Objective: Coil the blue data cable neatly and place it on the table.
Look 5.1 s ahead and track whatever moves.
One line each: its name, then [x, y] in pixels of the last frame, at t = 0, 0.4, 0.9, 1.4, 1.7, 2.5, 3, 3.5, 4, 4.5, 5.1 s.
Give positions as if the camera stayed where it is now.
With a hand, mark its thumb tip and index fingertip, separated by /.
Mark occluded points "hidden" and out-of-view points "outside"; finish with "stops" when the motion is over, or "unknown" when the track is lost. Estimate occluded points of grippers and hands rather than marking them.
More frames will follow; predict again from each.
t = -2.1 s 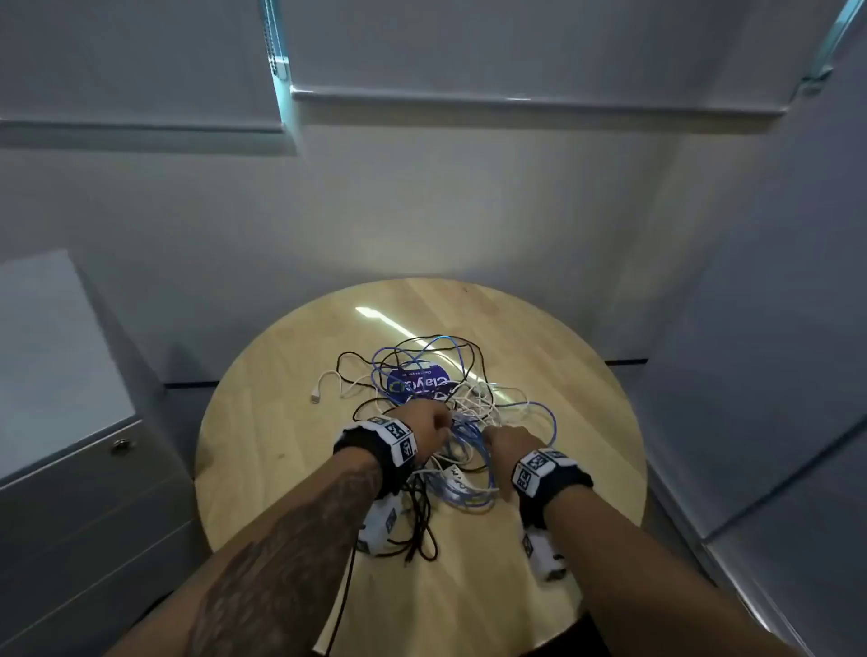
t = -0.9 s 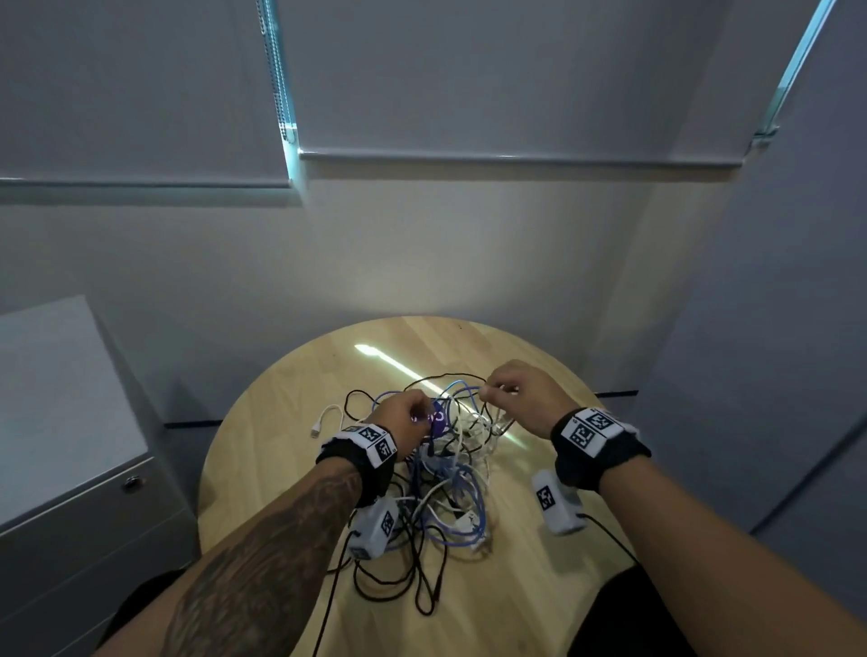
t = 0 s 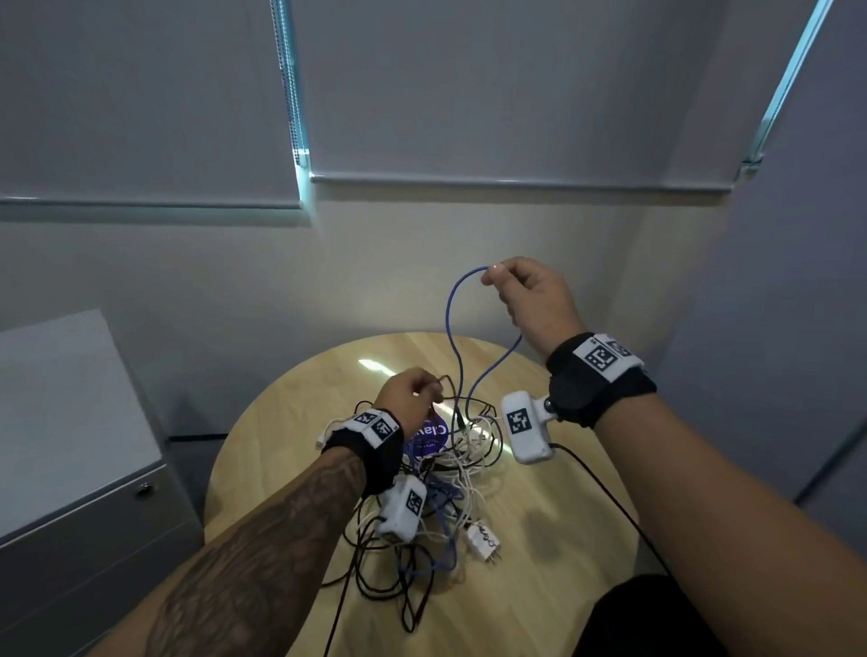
blue data cable: [463, 345] [470, 309] [453, 306] [484, 290] [475, 308] [420, 317] [414, 330] [431, 341] [441, 335] [393, 391] [410, 368]
left hand: [435, 385]/[439, 389] [463, 412]/[465, 420] [427, 302]/[439, 312] [447, 411]/[440, 394] [453, 357]/[461, 363] [393, 306]/[397, 303] [392, 315]/[406, 312] [366, 332]/[378, 327] [394, 295]/[410, 306] [375, 339]/[390, 333] [400, 360]/[422, 372]
right hand: [498, 268]/[485, 283] [517, 215]/[502, 232] [436, 374]/[442, 394] [485, 250]/[476, 283] [463, 274]/[451, 307] [428, 323]/[458, 273] [431, 323]/[429, 348] [476, 287]/[457, 304] [447, 291]/[440, 301] [396, 412]/[390, 426] [439, 346]/[430, 354]

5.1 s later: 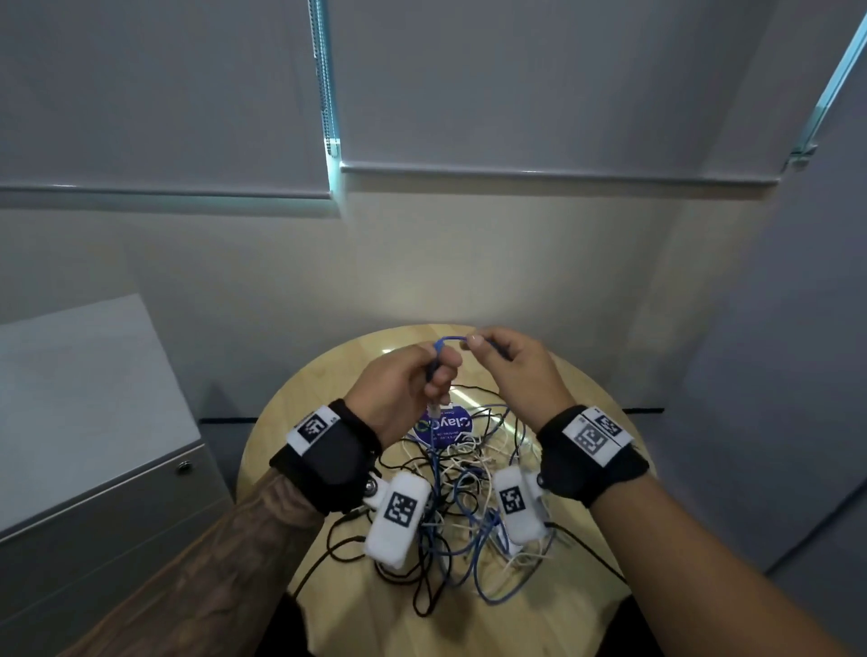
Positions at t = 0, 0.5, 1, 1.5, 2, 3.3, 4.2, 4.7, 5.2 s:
blue data cable: [444, 359] [419, 406] [434, 402] [445, 413] [411, 381] [435, 391] [386, 337] [453, 397] [389, 342]
left hand: [435, 351]/[457, 363] [409, 369]/[422, 363] [431, 372]/[444, 371] [441, 400]/[457, 413] [393, 347]/[407, 341] [435, 387]/[449, 395] [366, 310]/[384, 307] [451, 383]/[468, 403] [374, 320]/[381, 314]
right hand: [474, 338]/[464, 346] [428, 427]/[431, 446] [459, 397]/[446, 407] [459, 401]/[456, 418] [437, 428]/[420, 435] [458, 409]/[461, 420] [455, 423]/[439, 425] [465, 376]/[460, 390] [449, 414]/[431, 413]

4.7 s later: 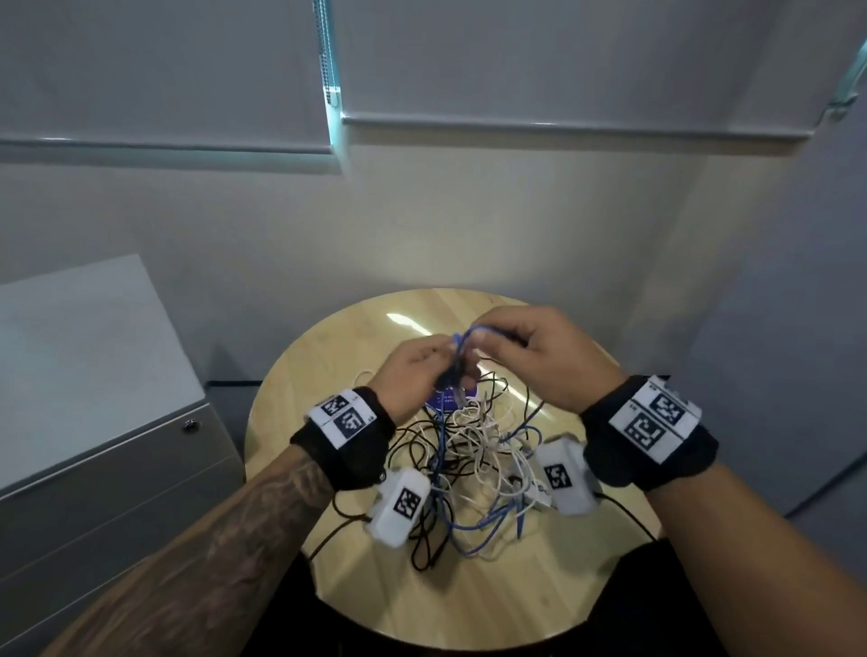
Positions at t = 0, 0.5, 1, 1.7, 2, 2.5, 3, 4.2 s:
blue data cable: [458, 358] [392, 300] [460, 377] [413, 299] [435, 335] [375, 321] [442, 396] [443, 399]
left hand: [456, 343]/[473, 363] [375, 276]/[383, 269] [467, 377]/[453, 400] [411, 270]/[411, 297] [439, 300]/[429, 329] [358, 293]/[361, 305] [453, 367]/[447, 401] [438, 368]/[446, 400]
right hand: [471, 335]/[466, 350] [454, 375]/[435, 374] [482, 345]/[472, 347] [511, 344]/[525, 311] [471, 327]/[461, 331] [441, 433]/[439, 439] [466, 365]/[452, 364] [461, 376]/[464, 383]

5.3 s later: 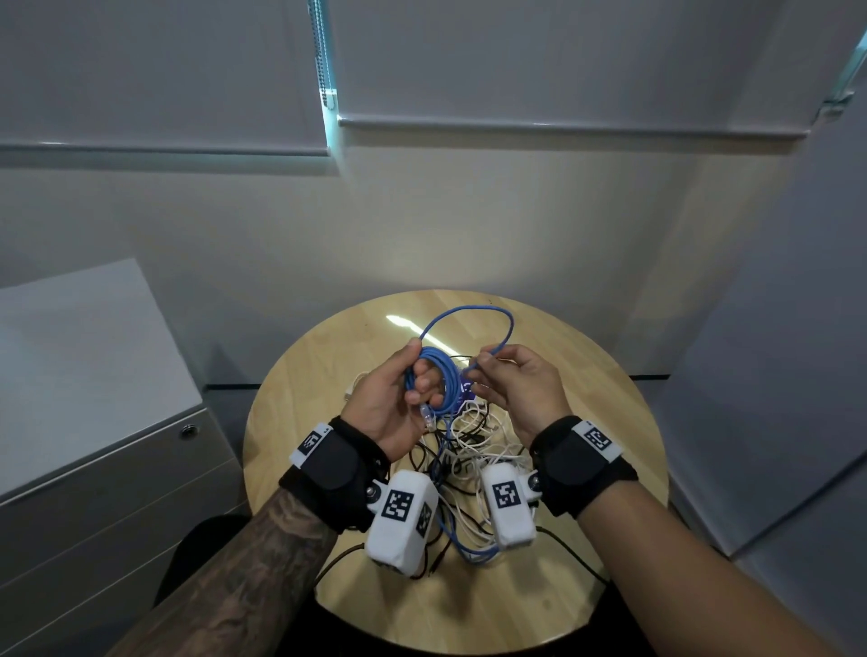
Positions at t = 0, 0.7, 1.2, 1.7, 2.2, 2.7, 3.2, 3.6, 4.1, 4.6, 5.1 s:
blue data cable: [438, 375] [439, 383] [414, 366] [423, 367] [434, 368] [452, 406] [464, 423] [464, 411] [474, 440] [458, 441] [450, 382]
left hand: [418, 339]/[421, 369] [425, 344]/[418, 379] [393, 323]/[392, 360] [405, 327]/[406, 364] [410, 342]/[423, 370] [459, 373]/[443, 411] [441, 353]/[474, 412] [475, 390]/[458, 410] [493, 416]/[496, 430] [460, 407]/[447, 438] [440, 343]/[434, 383]
right hand: [480, 358]/[480, 354] [486, 338]/[482, 333] [484, 342]/[480, 338] [469, 361]/[467, 349] [419, 401]/[462, 320] [454, 361]/[487, 381] [467, 368]/[490, 374] [510, 332]/[493, 358] [475, 383]/[470, 396] [584, 286]/[577, 294] [505, 363]/[487, 355]

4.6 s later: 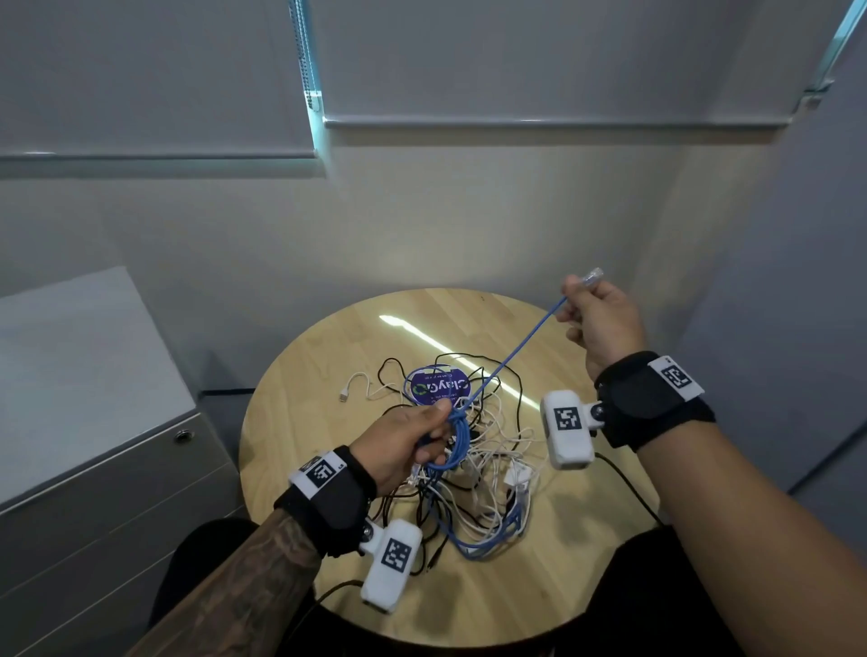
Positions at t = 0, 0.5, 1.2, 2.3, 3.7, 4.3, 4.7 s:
blue data cable: [450, 436] [440, 378] [444, 376] [444, 373] [456, 403] [440, 414] [442, 388]
left hand: [450, 403]/[438, 434] [428, 340]/[423, 380] [434, 360]/[442, 374] [434, 359]/[446, 363] [458, 388]/[467, 385] [443, 397]/[447, 409] [425, 375]/[431, 399]
right hand: [569, 279]/[563, 287] [494, 357]/[477, 350] [452, 370]/[462, 383] [443, 412]/[445, 343] [485, 346]/[475, 341] [510, 317]/[501, 325] [524, 301]/[518, 308]

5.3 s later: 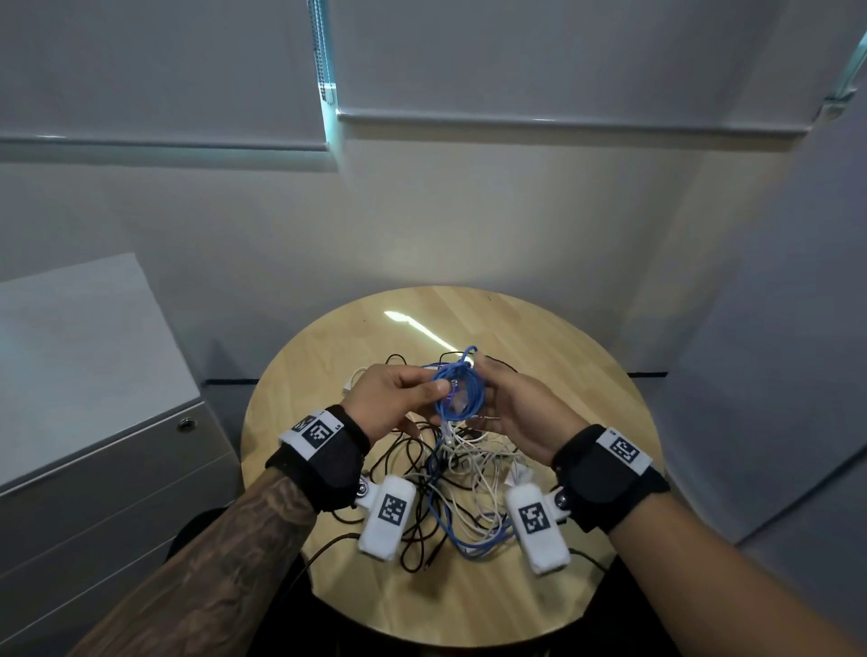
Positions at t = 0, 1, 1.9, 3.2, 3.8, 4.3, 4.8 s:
blue data cable: [459, 389] [339, 412] [329, 412] [383, 378] [386, 369] stops
left hand: [446, 383]/[453, 384] [331, 403]/[330, 405] [312, 405]/[314, 410] [366, 386]/[378, 386] [367, 375]/[380, 377] stops
right hand: [470, 364]/[446, 382] [433, 441]/[444, 448] [413, 426]/[422, 428] [389, 388]/[382, 381] [392, 378]/[388, 364] [401, 370]/[391, 373] [395, 385]/[394, 381]

